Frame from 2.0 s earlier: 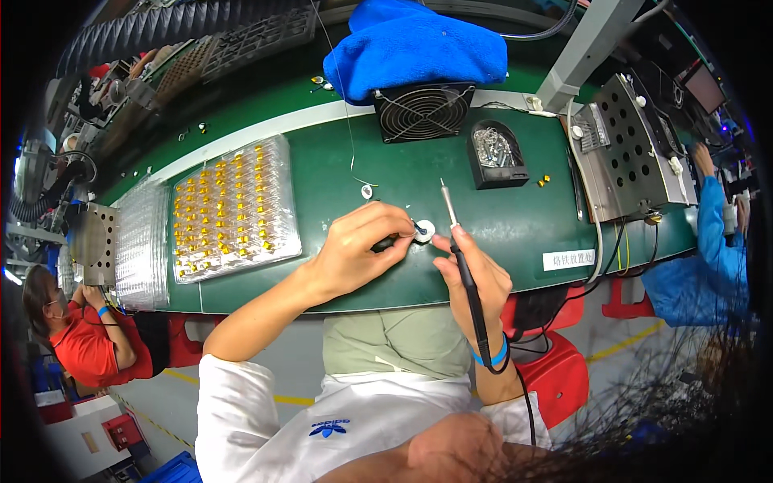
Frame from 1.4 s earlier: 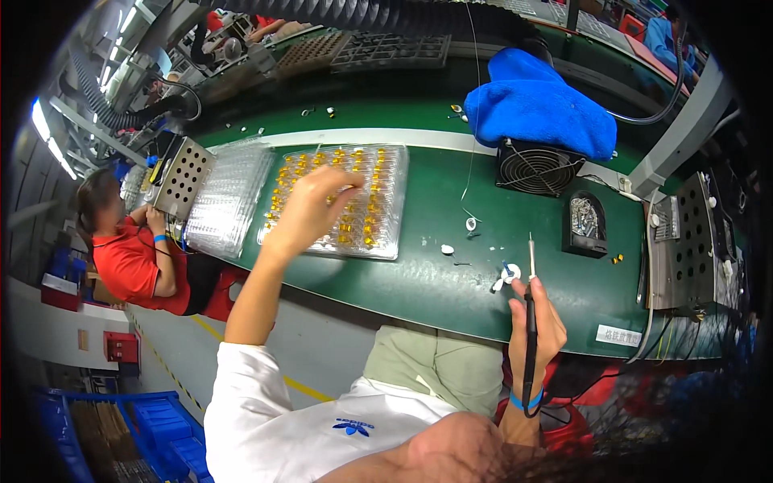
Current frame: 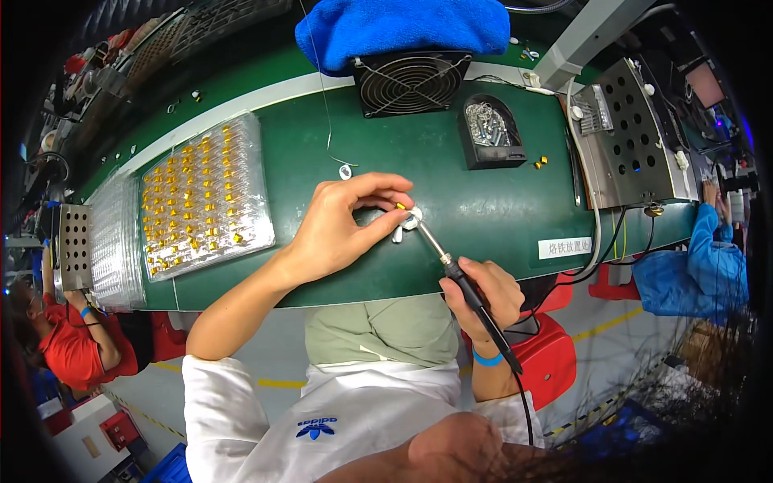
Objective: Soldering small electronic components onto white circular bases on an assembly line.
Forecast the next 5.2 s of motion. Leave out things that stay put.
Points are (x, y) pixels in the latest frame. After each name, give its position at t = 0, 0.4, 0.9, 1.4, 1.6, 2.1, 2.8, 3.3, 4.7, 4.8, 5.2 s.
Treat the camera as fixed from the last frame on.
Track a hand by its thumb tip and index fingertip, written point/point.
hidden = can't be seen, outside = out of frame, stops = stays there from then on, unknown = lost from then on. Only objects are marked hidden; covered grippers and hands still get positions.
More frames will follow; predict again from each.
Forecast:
black-handled soldering iron: (465, 287) (463, 288) (468, 287) (465, 289) (464, 288) (465, 289) (481, 266) (461, 262) (452, 254) (454, 254) (462, 257)
white earbud housing: (403, 227) (403, 227) (403, 227) (403, 227) (403, 227) (403, 227) (324, 144) hidden hidden hidden hidden
left hand: (399, 215)/(407, 186) (398, 216)/(407, 185) (400, 218)/(408, 191) (397, 219)/(410, 198) (397, 220)/(411, 198) (397, 221)/(412, 201) (307, 128)/(312, 114) (215, 87)/(218, 77) (227, 238)/(226, 222) (231, 244)/(232, 226) (257, 237)/(261, 223)
right hand: (440, 276)/(464, 257) (438, 278)/(460, 258) (445, 281)/(468, 260) (441, 280)/(464, 260) (440, 279)/(461, 260) (442, 280)/(463, 261) (462, 269)/(483, 245) (438, 262)/(465, 238) (433, 242)/(438, 219) (433, 241)/(440, 219) (437, 245)/(446, 223)

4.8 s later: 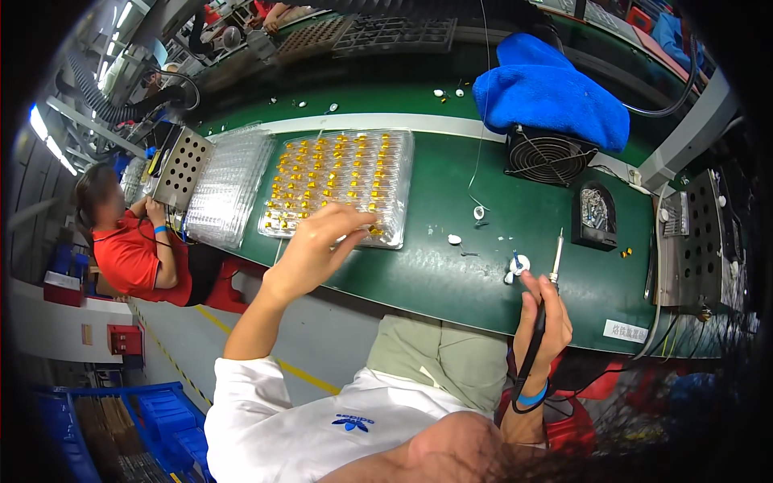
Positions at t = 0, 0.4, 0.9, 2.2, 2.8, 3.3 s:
black-handled soldering iron: (542, 308) (548, 312) (550, 342) stops
left hand: (360, 233)/(370, 219) (391, 236)/(400, 225) (509, 251)/(517, 245) (509, 263)/(519, 256) (510, 265)/(524, 259) (508, 268)/(524, 259)
right hand: (528, 292)/(541, 275) (530, 297)/(545, 279) (534, 334)/(557, 313) (526, 328)/(552, 317) (528, 332)/(554, 317) (529, 335)/(553, 321)

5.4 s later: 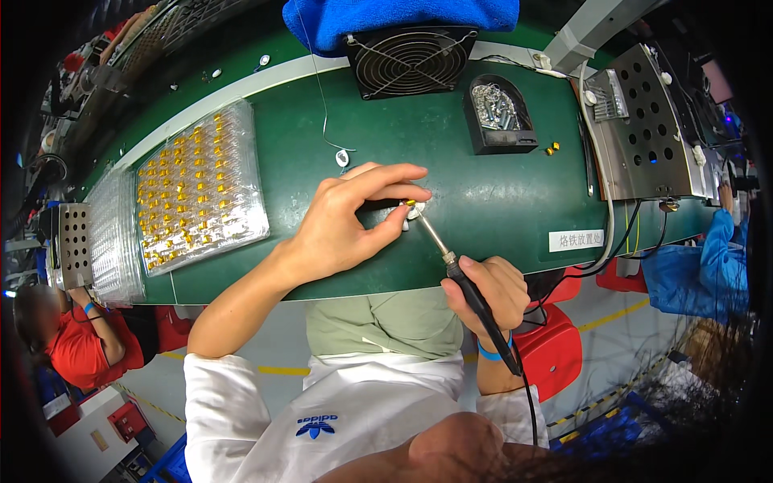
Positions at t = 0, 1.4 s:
black-handled soldering iron: (466, 286) (475, 231)
right hand: (443, 276)/(464, 254) (455, 222)/(471, 194)

